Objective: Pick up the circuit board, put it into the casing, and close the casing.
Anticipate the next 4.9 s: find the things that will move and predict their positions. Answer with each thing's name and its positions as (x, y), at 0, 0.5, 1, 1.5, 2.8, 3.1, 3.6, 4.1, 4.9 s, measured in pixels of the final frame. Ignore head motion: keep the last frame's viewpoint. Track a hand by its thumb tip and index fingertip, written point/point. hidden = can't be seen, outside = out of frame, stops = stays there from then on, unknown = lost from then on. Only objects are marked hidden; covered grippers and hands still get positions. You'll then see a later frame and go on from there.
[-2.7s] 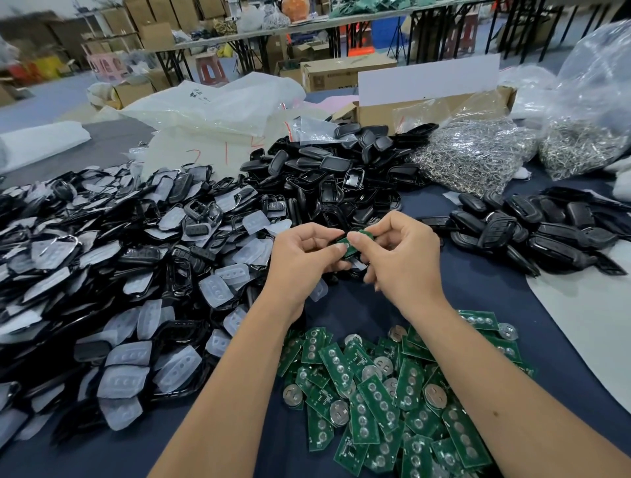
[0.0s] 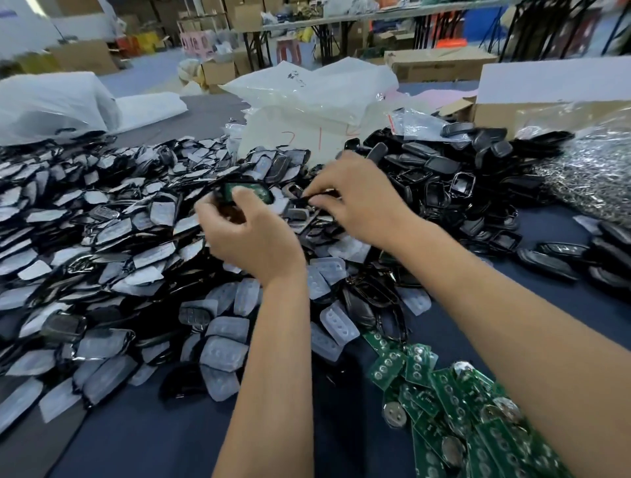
green circuit board: (246, 192) (458, 269) (459, 299) (459, 302) (466, 307) (464, 308) (454, 279) (446, 254) (457, 242)
black key fob back casing: (243, 192) (456, 265) (458, 302) (458, 305) (469, 306) (465, 310) (454, 273) (449, 253) (457, 244)
black key fob button cover: (299, 202) (497, 238) (483, 238) (484, 245) (485, 244) (507, 249) (499, 244) (487, 253) (489, 251)
left hand: (228, 194)/(233, 198) (463, 264)/(458, 242) (463, 247)/(470, 242) (467, 255)/(472, 254) (469, 252)/(470, 256) (489, 276)/(465, 265) (461, 257)/(450, 261) (440, 232)/(454, 241) (453, 244)/(464, 243)
right hand: (310, 196)/(305, 193) (503, 234)/(505, 230) (499, 250)/(492, 236) (495, 246)/(504, 229) (487, 236)/(491, 233) (511, 231)/(504, 232) (520, 237)/(497, 225) (504, 246)/(483, 231) (506, 247)/(488, 236)

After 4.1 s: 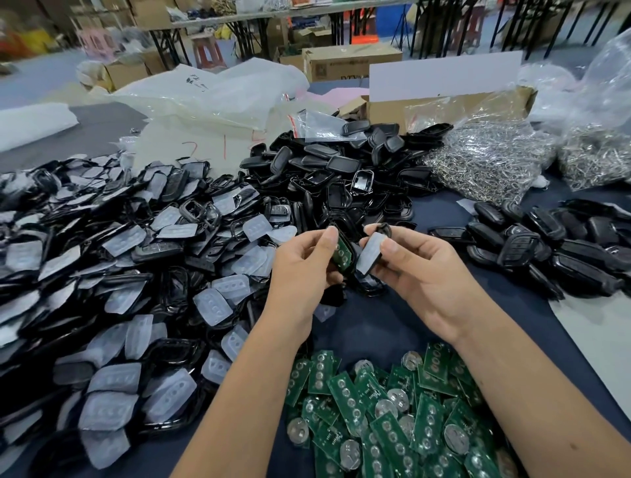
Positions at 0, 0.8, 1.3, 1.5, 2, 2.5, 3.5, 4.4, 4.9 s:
green circuit board: (342, 255) (349, 243) hidden hidden hidden hidden hidden hidden hidden
black key fob back casing: (344, 253) (349, 245) (372, 271) (371, 265) (369, 264) (372, 260) (357, 245) (524, 206) (441, 214)
black key fob button cover: (371, 251) (374, 250) (376, 254) (374, 251) (370, 259) (373, 255) (355, 240) (524, 203) (441, 212)
left hand: (333, 235)/(347, 241) (346, 245)/(354, 243) (373, 264)/(380, 250) (380, 270)/(378, 240) (367, 281)/(372, 267) (369, 277)/(365, 246) (373, 265)/(358, 258) (498, 196)/(503, 203) (369, 231)/(366, 229)
right hand: (383, 243)/(366, 231) (385, 243)/(374, 233) (373, 244)/(380, 240) (373, 241)/(380, 250) (369, 262)/(371, 246) (364, 267)/(369, 249) (378, 251)/(377, 263) (503, 206)/(497, 212) (378, 270)/(390, 283)

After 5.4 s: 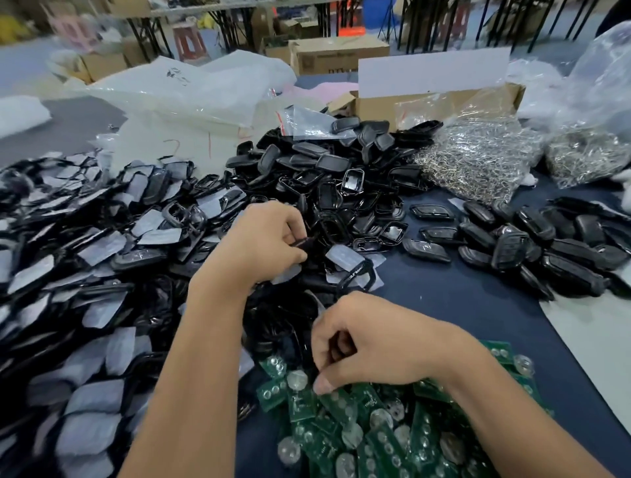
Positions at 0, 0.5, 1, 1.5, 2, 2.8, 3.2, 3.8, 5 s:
green circuit board: (337, 402) (324, 324) (390, 240) (382, 236) (374, 231) (357, 244) (355, 245) (354, 253) (301, 221)
black key fob back casing: (304, 244) (287, 224) (297, 237) (331, 246) (343, 250) (344, 250) (346, 251) (349, 248) (297, 217)
left hand: (302, 258)/(301, 246) (285, 217)/(283, 215) (290, 220)/(293, 232) (321, 239)/(321, 242) (335, 246)/(360, 239) (325, 245)/(330, 248) (328, 245)/(334, 248) (345, 254)/(332, 249) (296, 222)/(298, 222)
right hand: (312, 386)/(326, 375) (308, 352)/(313, 343) (383, 230)/(374, 217) (385, 228)/(372, 220) (386, 230)/(387, 228) (365, 238)/(370, 240) (363, 241)/(367, 240) (361, 247)/(368, 252) (317, 226)/(321, 232)

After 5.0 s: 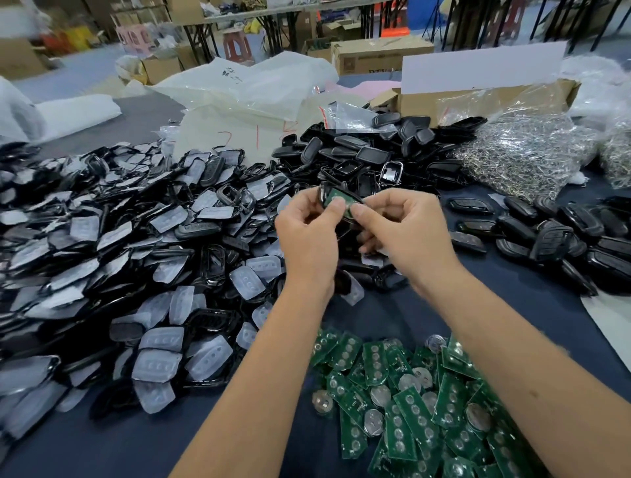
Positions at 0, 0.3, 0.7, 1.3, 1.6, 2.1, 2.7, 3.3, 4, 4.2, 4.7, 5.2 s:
green circuit board: (341, 202) (173, 200) (157, 213) (305, 249) (377, 266) (378, 264) (380, 264) (379, 263) (378, 263) (378, 263) (359, 240) (362, 239)
black key fob back casing: (338, 198) (167, 198) (145, 212) (381, 246) (376, 269) (377, 267) (379, 267) (378, 266) (390, 271) (379, 266) (359, 239) (363, 239)
black key fob button cover: hidden hidden hidden (391, 210) (384, 245) (391, 223) (393, 224) (390, 221) (399, 218) (409, 224) (414, 222) (396, 237)
left hand: (337, 203)/(339, 202) (153, 199)/(148, 197) (130, 214)/(134, 212) (382, 252)/(384, 233) (370, 227)/(377, 224) (375, 230)/(380, 233) (378, 230)/(387, 235) (376, 225)/(379, 234) (388, 238)/(384, 242) (381, 230)/(373, 233) (361, 230)/(354, 227) (360, 240)/(352, 229)
right hand: (356, 207)/(359, 213) (255, 212)/(251, 205) (230, 210)/(222, 213) (401, 209)/(401, 204) (386, 237)/(381, 233) (406, 218)/(406, 205) (408, 218)/(412, 204) (403, 232)/(401, 211) (395, 218)/(402, 213) (418, 212)/(411, 207) (425, 219)/(413, 207) (407, 232)/(394, 221)

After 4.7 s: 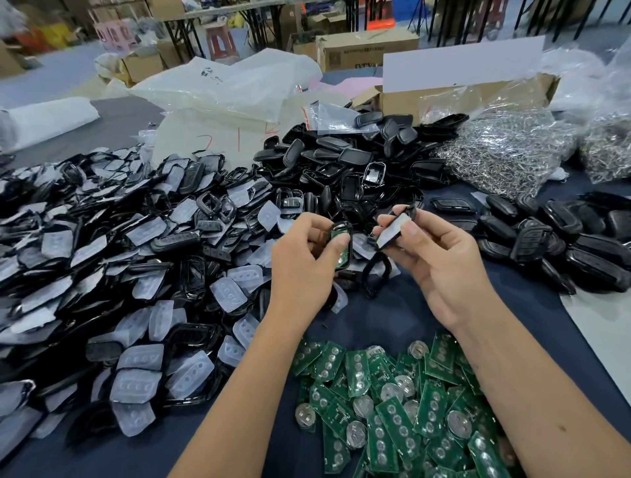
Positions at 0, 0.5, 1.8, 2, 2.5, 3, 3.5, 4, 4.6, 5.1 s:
black key fob back casing: (341, 245) (347, 245) (366, 258) (364, 256) (367, 260) (372, 254) (354, 249) (356, 251) (358, 245) (357, 245)
black key fob button cover: (395, 228) (378, 243) (373, 244) (368, 248) (369, 256) (373, 248) (354, 244) (356, 246) (358, 241) (357, 241)
left hand: (343, 236)/(336, 234) (343, 246)/(335, 235) (367, 269)/(372, 250) (363, 270)/(365, 248) (360, 277)/(359, 253) (366, 272)/(356, 243) (371, 269)/(354, 249) (374, 270)/(352, 252) (352, 245)/(351, 231) (350, 244)/(350, 244)
right hand: (406, 225)/(395, 211) (389, 238)/(376, 226) (364, 242)/(377, 244) (363, 249)/(376, 239) (362, 265)/(365, 251) (361, 261)/(366, 241) (375, 237)/(373, 259) (377, 236)/(379, 261) (379, 233)/(374, 253) (354, 263)/(360, 222)

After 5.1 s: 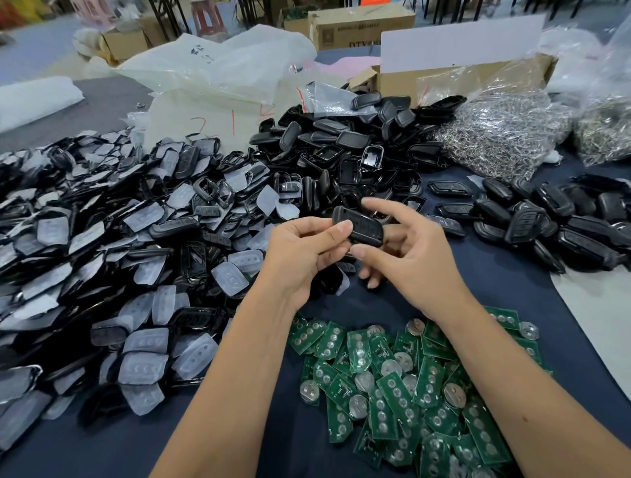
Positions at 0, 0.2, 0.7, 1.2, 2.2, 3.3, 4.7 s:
black key fob back casing: (358, 229) (361, 224) (365, 219) (477, 196) (537, 221) stops
black key fob button cover: (358, 225) (361, 220) (365, 215) (477, 191) (537, 218) stops
green circuit board: hidden hidden hidden hidden (435, 325) (353, 211) (347, 223)
left hand: (351, 227)/(351, 227) (346, 222)/(351, 223) (350, 215)/(361, 220) (453, 190)/(462, 188) (408, 210)/(397, 191) (315, 224)/(319, 215) (325, 226)/(333, 220)
right hand: (355, 247)/(360, 206) (359, 237)/(362, 204) (365, 231)/(374, 199) (483, 197)/(493, 177) (412, 310)/(429, 291) (357, 205)/(361, 203) (348, 218)/(354, 215)

